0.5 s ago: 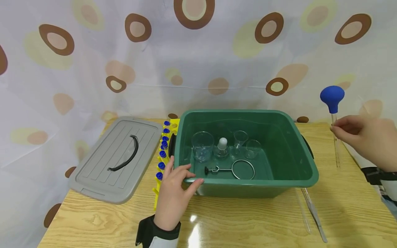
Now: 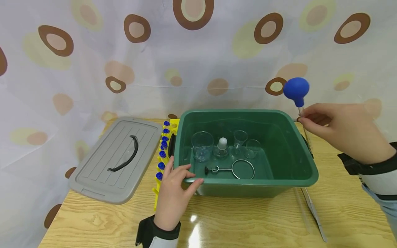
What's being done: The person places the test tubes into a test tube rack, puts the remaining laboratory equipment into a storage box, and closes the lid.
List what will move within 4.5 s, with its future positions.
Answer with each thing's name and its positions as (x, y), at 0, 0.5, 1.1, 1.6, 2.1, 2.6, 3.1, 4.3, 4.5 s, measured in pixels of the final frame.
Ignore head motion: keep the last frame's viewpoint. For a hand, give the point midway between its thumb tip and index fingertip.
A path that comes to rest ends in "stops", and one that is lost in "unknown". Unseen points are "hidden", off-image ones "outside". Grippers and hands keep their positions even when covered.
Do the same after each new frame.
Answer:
glass pipette with blue bulb: (303, 118) (264, 123) (225, 158) (220, 161) (215, 162) (215, 164) stops
right hand: (301, 121) (265, 131) (236, 158) (228, 159) (223, 161) stops

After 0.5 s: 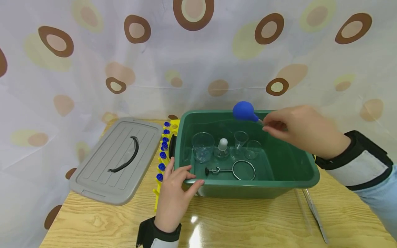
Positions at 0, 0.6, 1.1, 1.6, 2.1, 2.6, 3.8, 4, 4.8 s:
glass pipette with blue bulb: (265, 125) (226, 159) (220, 162) (216, 163) (216, 165) stops
metal tweezers: (315, 214) (315, 214) (315, 214) (315, 214) (315, 214) (315, 214) (315, 214) (315, 214) (326, 207)
right hand: (266, 132) (236, 159) (229, 160) (223, 162) stops

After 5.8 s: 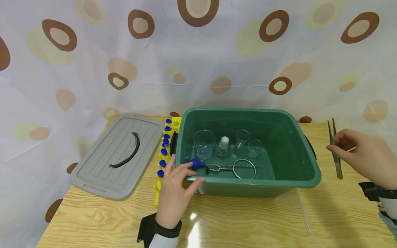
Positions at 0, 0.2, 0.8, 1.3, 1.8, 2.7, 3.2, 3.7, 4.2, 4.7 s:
metal tweezers: (336, 151) (322, 139) (248, 142) (233, 155) (228, 158) (225, 166) (229, 169) stops
clear glass rod: (304, 211) (304, 211) (304, 211) (304, 211) (304, 211) (304, 211) (304, 211) (304, 211) (304, 212) (325, 192)
right hand: (328, 145) (315, 135) (251, 148) (235, 155) (231, 158) (230, 164) (230, 154) (336, 150) (297, 203) (318, 182)

